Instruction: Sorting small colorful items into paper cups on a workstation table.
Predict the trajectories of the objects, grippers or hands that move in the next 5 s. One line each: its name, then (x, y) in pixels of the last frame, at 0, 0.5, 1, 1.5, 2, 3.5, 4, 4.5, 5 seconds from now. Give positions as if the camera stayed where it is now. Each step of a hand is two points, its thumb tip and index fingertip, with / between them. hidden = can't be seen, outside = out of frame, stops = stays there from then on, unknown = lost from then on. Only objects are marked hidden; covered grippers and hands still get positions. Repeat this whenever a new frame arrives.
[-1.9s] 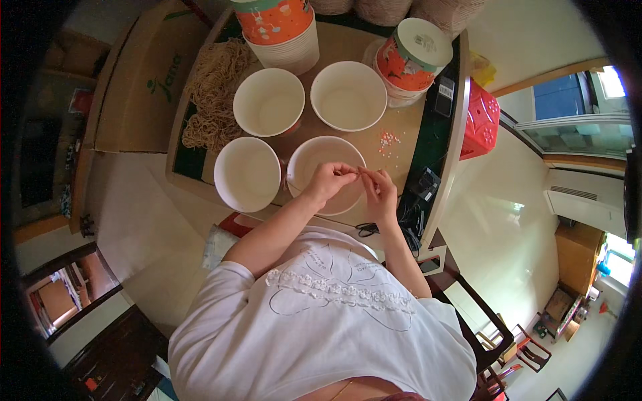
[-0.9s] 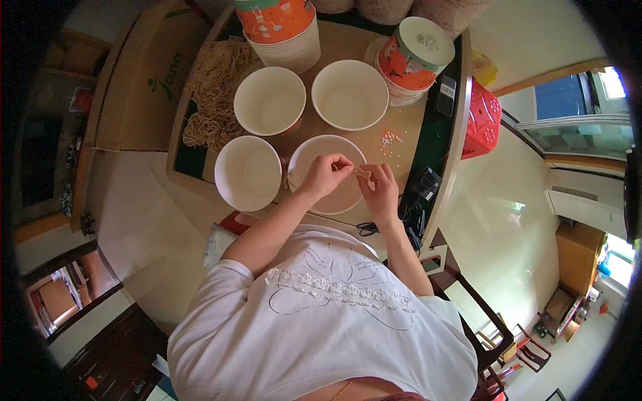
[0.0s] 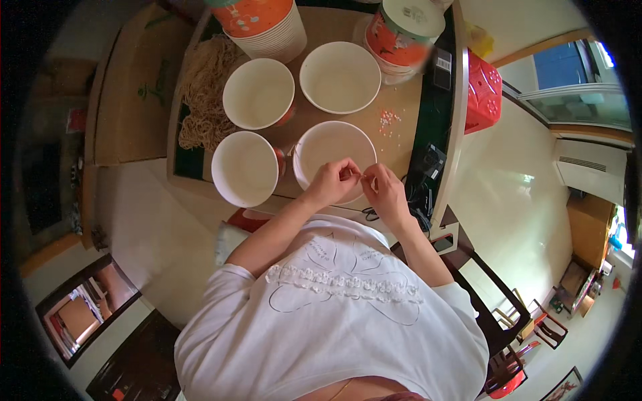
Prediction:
orange paper cup with white interior: (334, 160) (334, 158) (334, 160) (334, 160) (333, 159) (333, 160) (329, 165) (331, 191) (364, 139)
piece of tan twine: (360, 176) (358, 174) (354, 172) (352, 170) (355, 174) (356, 169) (362, 178) (374, 194) (424, 168)
left hand: (357, 175)/(355, 175) (353, 172)/(351, 171) (351, 169)/(350, 169) (348, 163)/(345, 160) (342, 162)/(339, 146) (349, 162)/(345, 162) (354, 184)/(348, 186) (373, 210)/(368, 214) (421, 195)/(418, 196)
right hand: (366, 182)/(369, 177) (364, 182)/(365, 177) (361, 181)/(360, 176) (361, 179)/(361, 174) (360, 178)/(361, 176) (363, 177)/(365, 176) (372, 177)/(373, 173) (369, 179)/(374, 176) (423, 134)/(425, 134)

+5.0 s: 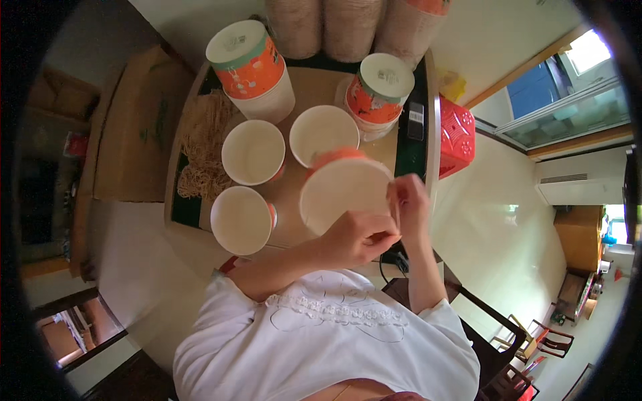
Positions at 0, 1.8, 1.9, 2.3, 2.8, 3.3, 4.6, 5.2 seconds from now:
orange paper cup with white interior: (346, 195) (385, 89) stops
orange paper cup with white interior: (242, 221) (282, 220) (288, 223) (310, 214) (300, 215) stops
piece of tan twine: hidden hidden hidden hidden hidden hidden (274, 222) (296, 253)
left hand: (394, 238)/(391, 239) (254, 229)/(249, 223) (260, 228)/(256, 222) (218, 192)/(217, 191) (204, 165)/(205, 166) (213, 172)/(212, 173) (286, 250)/(284, 243) (284, 262)/(286, 256)
right hand: (397, 186)/(399, 186) (327, 193)/(331, 171) (322, 201)/(326, 179) (344, 207)/(347, 191) (363, 199)/(359, 181) (302, 188)/(292, 176) (294, 218)/(281, 223) (307, 249)/(300, 254)

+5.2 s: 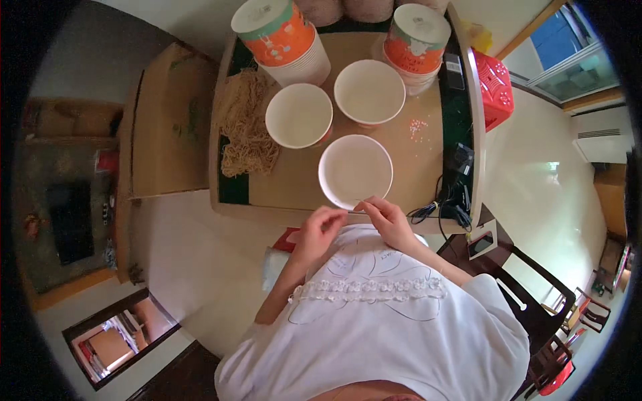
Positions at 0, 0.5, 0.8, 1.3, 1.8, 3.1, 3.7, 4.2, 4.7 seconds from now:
orange paper cup with white interior: (355, 172) (355, 172) (355, 172) (355, 172) (355, 172) (346, 182) (357, 185) (354, 183) (355, 178)
piece of tan twine: (355, 212) (359, 210) (364, 225) (363, 221) (371, 210) (377, 194) (390, 189) (382, 176) (382, 173)
left hand: (343, 224)/(345, 218) (350, 212)/(350, 204) (356, 228)/(359, 220) (351, 226)/(351, 223) (348, 210)/(347, 204) (369, 197)/(373, 192) (376, 180)/(378, 180) (382, 180)/(377, 178) (385, 183)/(380, 181)
right hand: (367, 205)/(360, 212) (371, 217)/(368, 215) (370, 228)/(367, 224) (372, 226)/(370, 220) (374, 215)/(375, 214) (381, 200)/(383, 197) (389, 181)/(387, 176) (386, 176)/(389, 174) (387, 175)/(387, 173)

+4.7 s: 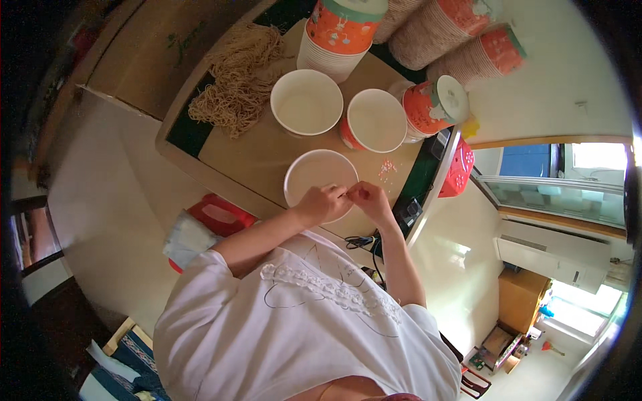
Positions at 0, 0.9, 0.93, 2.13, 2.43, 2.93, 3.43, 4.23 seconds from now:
piece of tan twine: (347, 192) (341, 192) (341, 193) (343, 195) (341, 196) (338, 197) stops
left hand: (347, 203)/(343, 199) (337, 192)/(340, 194) (338, 193)/(340, 195) (338, 194)/(340, 196) (338, 199)/(340, 199) (332, 191)/(333, 192) (330, 190)/(332, 192) (333, 185)/(331, 193)

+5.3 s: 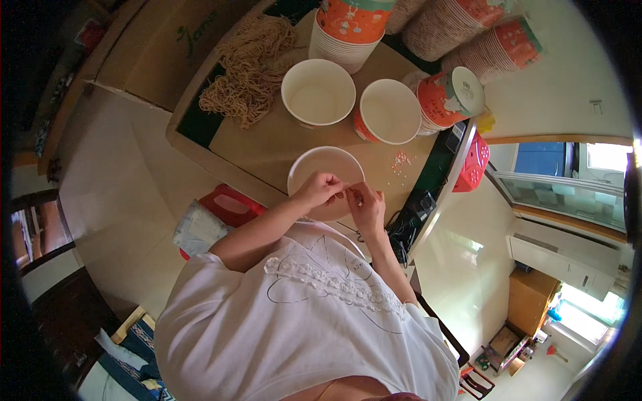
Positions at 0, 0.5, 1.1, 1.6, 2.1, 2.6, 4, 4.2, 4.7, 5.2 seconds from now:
orange paper cup with white interior: (326, 183) (326, 188) (324, 189) (325, 189) (326, 185) (321, 183) (338, 181) (337, 183) (333, 182) (353, 184)
piece of tan twine: (347, 185) (345, 185) (346, 185) (348, 181) (351, 197) (357, 203) (350, 219) (344, 231) (367, 203) (371, 192)
left hand: (344, 183)/(343, 190) (343, 184)/(342, 187) (340, 179)/(339, 181) (342, 176)/(338, 179) (346, 197)/(341, 198) (351, 215)/(347, 216) (343, 236)/(345, 234) (325, 244)/(328, 243) (358, 199)/(356, 187) (336, 201)/(338, 188)
right hand: (350, 191)/(353, 191) (349, 192)/(351, 191) (349, 190)/(350, 190) (352, 190)/(352, 188) (356, 202)/(358, 198) (359, 202)/(360, 198) (369, 204)/(357, 209) (392, 197)/(382, 201) (381, 210)/(375, 208) (374, 201)/(374, 194)

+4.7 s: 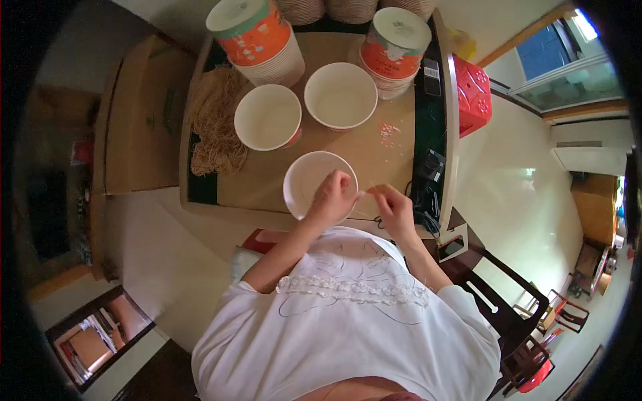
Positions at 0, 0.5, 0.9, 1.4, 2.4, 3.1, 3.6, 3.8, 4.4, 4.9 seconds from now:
orange paper cup with white interior: (320, 187) (338, 181) (316, 187) (315, 176) (326, 172) (327, 177) (333, 179) (337, 181) stops
piece of tan twine: (362, 192) (361, 180) (342, 193) (339, 186) (354, 178) (353, 181) (360, 189) (353, 183) (370, 173) (361, 182)
left hand: (354, 192)/(346, 181) (331, 203)/(328, 190) (335, 198)/(329, 178) (328, 187)/(325, 176) (341, 191)/(340, 175) (345, 193)/(350, 180) (350, 177)/(349, 176) (346, 174)/(347, 175) (367, 183)/(366, 174) (351, 179)/(347, 173)
right hand: (376, 193)/(371, 193) (367, 187)/(365, 180) (353, 205)/(348, 197) (345, 209)/(342, 200) (359, 187)/(358, 181) (360, 186)/(357, 180) (371, 206)/(371, 205) (368, 199)/(363, 193) (376, 171)/(375, 168) (372, 184)/(373, 182)

